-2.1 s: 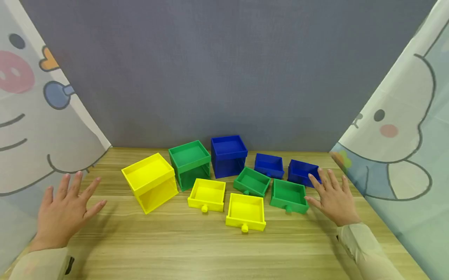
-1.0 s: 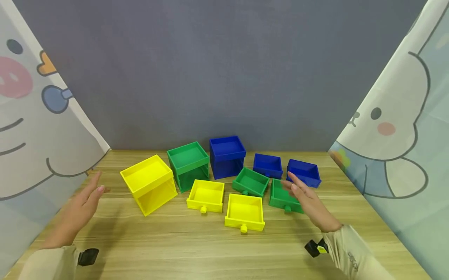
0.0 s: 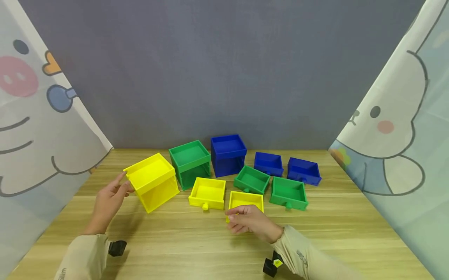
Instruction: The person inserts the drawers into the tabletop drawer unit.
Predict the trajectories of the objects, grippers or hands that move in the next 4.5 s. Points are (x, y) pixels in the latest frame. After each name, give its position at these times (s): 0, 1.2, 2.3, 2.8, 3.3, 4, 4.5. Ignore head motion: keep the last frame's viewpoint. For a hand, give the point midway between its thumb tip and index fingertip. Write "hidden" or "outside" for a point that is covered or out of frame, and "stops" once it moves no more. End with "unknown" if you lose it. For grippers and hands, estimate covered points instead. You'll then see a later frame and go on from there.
yellow drawer with knob: (208, 193) (207, 193) (198, 201) (188, 206) (173, 212) (170, 210) (169, 207)
right hand: (225, 221) (199, 212) (195, 222) (191, 226) (181, 231) (176, 226) (174, 224)

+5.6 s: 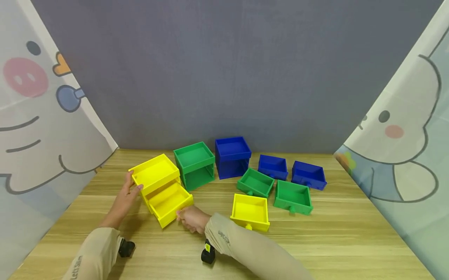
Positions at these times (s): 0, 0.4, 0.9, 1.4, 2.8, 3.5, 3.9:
yellow drawer with knob: (170, 205) (169, 203) (169, 203) (169, 203) (166, 200) (164, 198) (163, 196)
right hand: (173, 222) (171, 221) (176, 221) (175, 220) (172, 216) (170, 213) (169, 212)

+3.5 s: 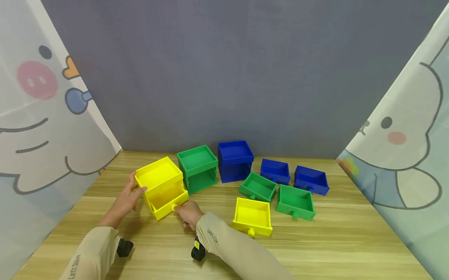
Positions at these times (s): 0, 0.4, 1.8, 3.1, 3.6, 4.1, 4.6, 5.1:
right hand: (173, 215) (171, 214) (169, 213) (246, 242) (248, 240) (248, 237) (247, 236) (242, 240)

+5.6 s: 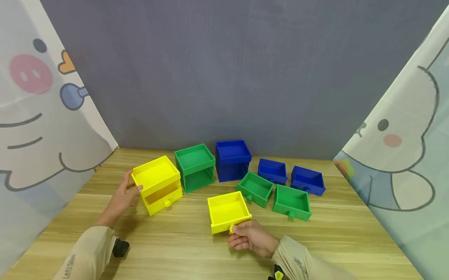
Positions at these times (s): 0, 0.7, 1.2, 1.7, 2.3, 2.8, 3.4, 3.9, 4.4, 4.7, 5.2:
yellow drawer with knob: (229, 212) (205, 205) (186, 207) (176, 206) (171, 205) (170, 204) (171, 199) (167, 201) (167, 202) (167, 198) (166, 197)
right hand: (228, 238) (208, 229) (188, 231) (178, 228) (174, 227) (172, 226) (172, 220) (167, 223) (169, 222) (169, 217) (169, 214)

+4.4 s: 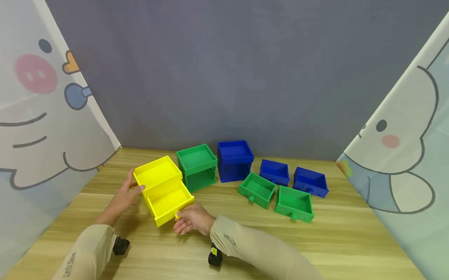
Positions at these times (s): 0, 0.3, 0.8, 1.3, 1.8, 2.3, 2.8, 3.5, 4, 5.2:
yellow drawer with knob: (169, 201) (168, 198) (168, 197) (168, 196) (167, 195) (166, 194) stops
right hand: (170, 222) (171, 217) (170, 214) (171, 211) (169, 208) (167, 206) (166, 209) (165, 208) (164, 207) (161, 202)

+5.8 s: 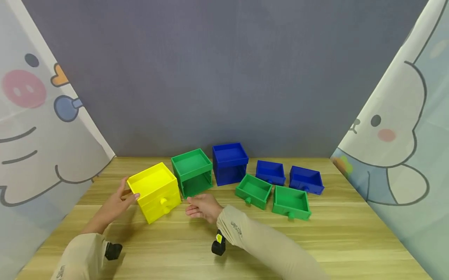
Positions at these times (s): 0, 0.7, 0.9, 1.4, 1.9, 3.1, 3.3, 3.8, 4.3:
green drawer with knob: (253, 191) (253, 191) (253, 191) (255, 189) (254, 189) (220, 193) (213, 193) (206, 194) (203, 194)
left hand: (127, 186) (169, 168) (176, 166) (177, 171) stops
right hand: (183, 205) (233, 204) (239, 206) (246, 204) (246, 205) (221, 214) (216, 213) (208, 213) (205, 213)

